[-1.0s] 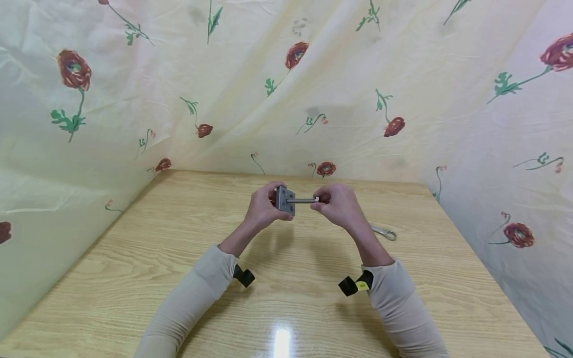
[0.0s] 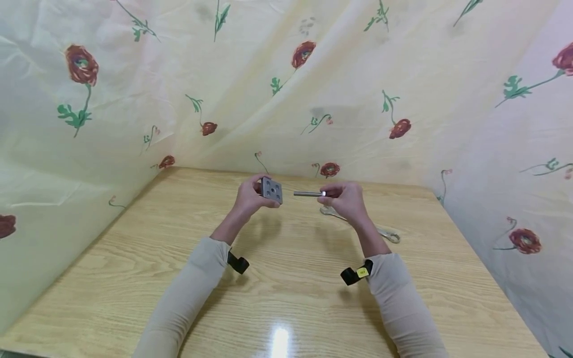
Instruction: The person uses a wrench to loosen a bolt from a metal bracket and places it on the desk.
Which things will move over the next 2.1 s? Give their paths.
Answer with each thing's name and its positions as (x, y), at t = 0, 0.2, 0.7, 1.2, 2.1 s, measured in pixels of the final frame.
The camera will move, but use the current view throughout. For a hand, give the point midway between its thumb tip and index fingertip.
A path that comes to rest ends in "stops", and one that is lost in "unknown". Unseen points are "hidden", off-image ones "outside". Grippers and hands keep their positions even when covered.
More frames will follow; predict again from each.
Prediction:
gray metal bracket: (272, 191) (267, 191) (259, 195) (257, 202) hidden
long steel bolt: (310, 194) (307, 197) (299, 202) (296, 206) hidden
left hand: (284, 191) (279, 191) (269, 196) (267, 203) unknown
right hand: (328, 195) (326, 197) (316, 202) (312, 207) unknown

